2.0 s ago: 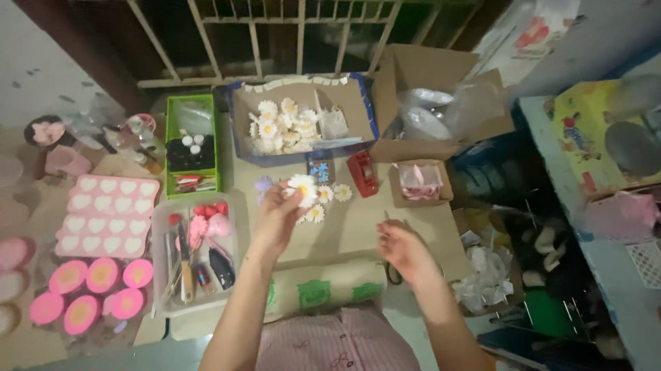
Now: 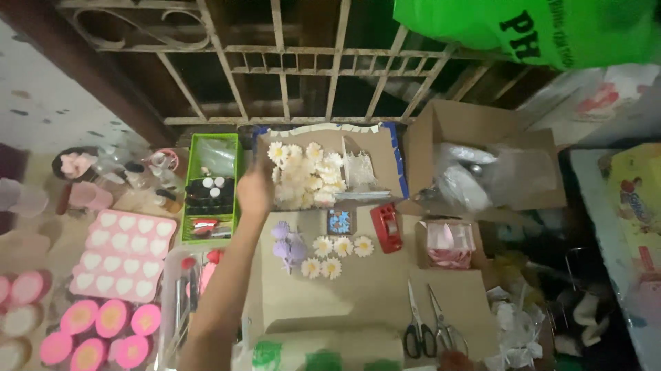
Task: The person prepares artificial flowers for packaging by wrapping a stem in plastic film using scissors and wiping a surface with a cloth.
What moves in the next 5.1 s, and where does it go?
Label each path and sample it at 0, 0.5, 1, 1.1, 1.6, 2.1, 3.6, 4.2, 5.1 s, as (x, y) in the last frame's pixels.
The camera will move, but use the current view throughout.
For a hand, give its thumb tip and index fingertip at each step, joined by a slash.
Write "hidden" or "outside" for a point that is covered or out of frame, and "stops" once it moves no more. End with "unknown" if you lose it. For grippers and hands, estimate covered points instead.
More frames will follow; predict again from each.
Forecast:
roll of plastic film with green print: (325, 351) (335, 333) (344, 316) (345, 315) (349, 316) (344, 315) (341, 313) (341, 312) (310, 324)
left hand: (269, 170)/(267, 164) (257, 328)/(253, 325) (288, 327)/(288, 316) (290, 326)/(288, 316) (291, 327)/(284, 319) (286, 325)/(282, 315) (286, 335)/(290, 329) (285, 288)/(286, 284) (287, 280)/(292, 272)
right hand: (446, 357)/(447, 362) (397, 315)/(388, 315) (405, 297)/(398, 298) (408, 299)/(402, 299) (333, 310)/(336, 301) (333, 302)/(334, 298) (330, 328)/(326, 321) (400, 294)/(400, 301) (326, 258)/(341, 250)

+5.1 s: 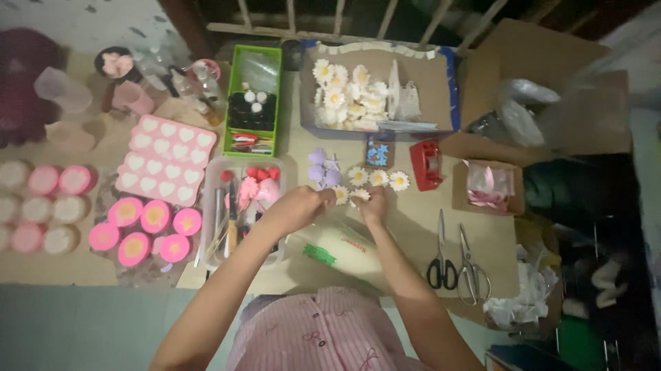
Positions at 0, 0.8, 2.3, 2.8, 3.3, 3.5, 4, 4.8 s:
white daisy flower: (359, 196) (326, 218) (325, 221) stops
roll of plastic film with green print: (343, 253) (338, 258) (356, 274) stops
black-handled scissors: (441, 259) (441, 259) (441, 259) (441, 255) (380, 301) (357, 304) (363, 284) (364, 272)
left hand: (322, 209)/(328, 202) (321, 196)/(332, 185) (322, 218)/(324, 216) (323, 218)/(326, 217) stops
right hand: (353, 198)/(369, 192) (343, 194)/(321, 206) (330, 228)/(338, 221) (433, 272)/(447, 268) (404, 303)/(371, 320) (374, 302)/(340, 326) (370, 287)/(357, 305) (374, 291)/(380, 266)

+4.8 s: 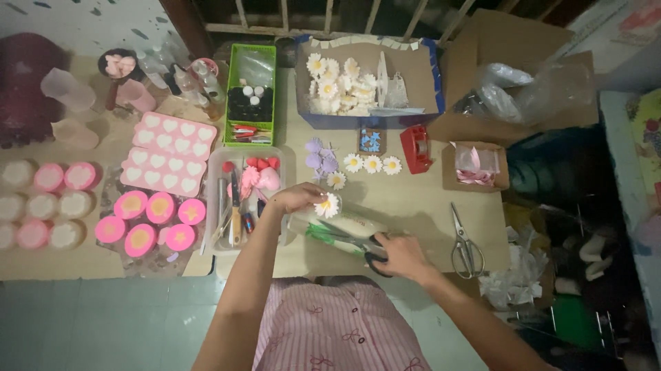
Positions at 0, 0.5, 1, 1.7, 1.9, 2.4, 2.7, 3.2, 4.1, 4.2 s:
white daisy flower: (326, 205) (326, 199) (359, 171) (405, 169) (404, 170) (414, 188) (416, 196) (418, 217) (409, 180) (412, 181)
black-handled scissors: (364, 244) (336, 242) (439, 239) (453, 254) stops
left hand: (326, 199)/(328, 200) (326, 194)/(325, 198) (351, 164)/(355, 164) (397, 159)/(406, 162) (398, 159)/(408, 165) (414, 177)/(422, 179) (415, 184)/(414, 187) (417, 199)/(424, 200) (408, 179)/(409, 164) (410, 181)/(411, 165)
right hand: (373, 261)/(378, 238) (344, 257)/(351, 241) (429, 250)/(443, 255) (433, 199)/(423, 175) (418, 195)/(419, 189) (418, 193)/(417, 178) (421, 192)/(425, 181) (428, 215)/(427, 191) (432, 208)/(441, 192) (429, 203)/(441, 196)

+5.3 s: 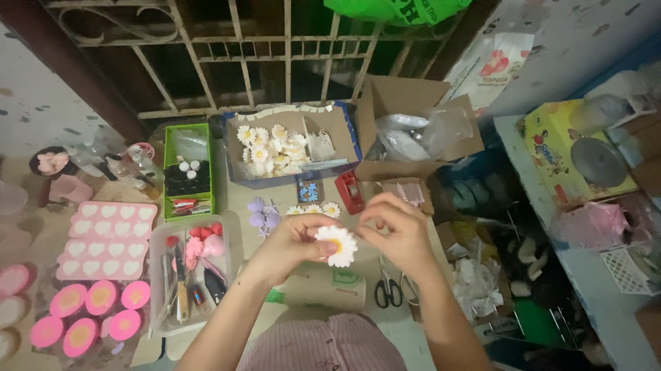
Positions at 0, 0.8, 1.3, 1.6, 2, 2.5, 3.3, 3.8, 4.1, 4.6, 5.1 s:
white daisy flower: (336, 245) (344, 268) (344, 265) (341, 267) (342, 262) (343, 252) (349, 236) (353, 227) (351, 224) (349, 229) (350, 232)
left hand: (334, 250)/(341, 232) (339, 278)/(342, 259) (340, 275)/(343, 255) (337, 275)/(340, 256) (337, 272)/(342, 253) (343, 266)/(346, 247) (350, 243)/(353, 226) (359, 238)/(353, 203) (356, 236)/(338, 201) (354, 237)/(343, 199) (349, 239)/(351, 222)
right hand: (359, 228)/(366, 219) (374, 263)/(375, 267) (369, 267)/(371, 270) (377, 254)/(374, 255) (367, 274)/(370, 266) (354, 238)/(353, 237) (353, 225)/(343, 231) (363, 230)/(363, 220) (362, 234)/(357, 225) (358, 226)/(361, 215) (360, 205)/(358, 208)

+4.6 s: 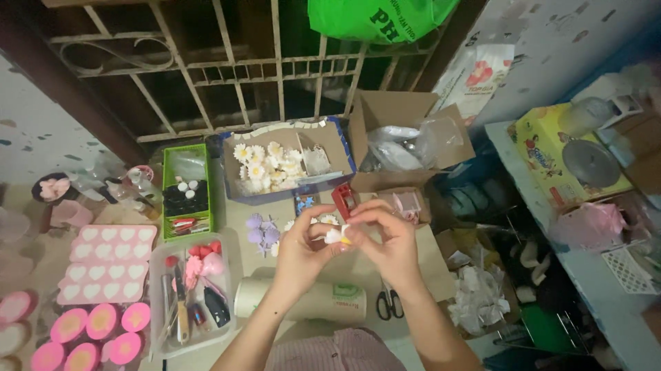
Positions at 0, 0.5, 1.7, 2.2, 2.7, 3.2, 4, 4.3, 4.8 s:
white daisy flower: (340, 237) (343, 240) (335, 251) (274, 172) hidden hidden hidden hidden hidden
left hand: (346, 246)/(334, 208) (341, 247)/(343, 231) (333, 257)/(336, 244) (283, 178)/(270, 171) (278, 171)/(272, 168) (227, 269)/(224, 272) (296, 286)/(296, 281) (292, 269)/(293, 266) (299, 287)/(295, 284)
right hand: (348, 233)/(351, 223) (352, 213)/(350, 216) (336, 260)/(329, 263) (384, 276)/(381, 281) (391, 309)/(386, 307) (362, 288)/(358, 293) (364, 281)/(361, 282) (352, 283)/(363, 271) (321, 284)/(321, 280)

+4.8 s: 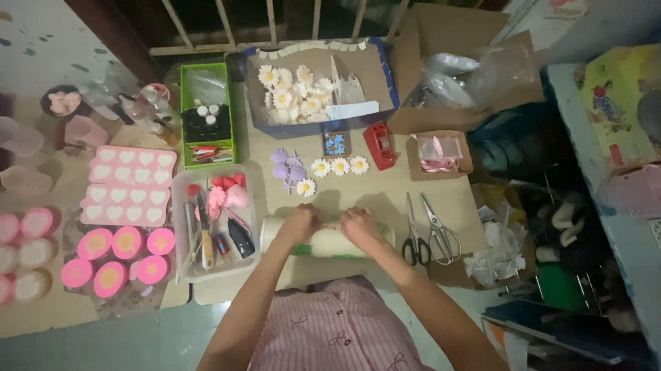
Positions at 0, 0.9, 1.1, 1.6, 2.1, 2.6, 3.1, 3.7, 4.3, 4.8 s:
left hand: (320, 225)/(317, 222) (326, 222)/(325, 216) (332, 224)/(332, 220) (324, 213)/(327, 211) (332, 222)/(331, 216) (320, 225)/(317, 218) (322, 224)/(326, 222) (323, 225)/(322, 223) (325, 222)/(320, 214) (324, 219)/(321, 211)
right hand: (343, 224)/(344, 220) (346, 220)/(347, 216) (347, 217)/(349, 214) (345, 224)/(346, 215) (336, 224)/(334, 217) (338, 220)/(336, 219) (337, 222)/(335, 221) (338, 222)/(337, 222) (329, 226)/(332, 220) (330, 230)/(334, 224)

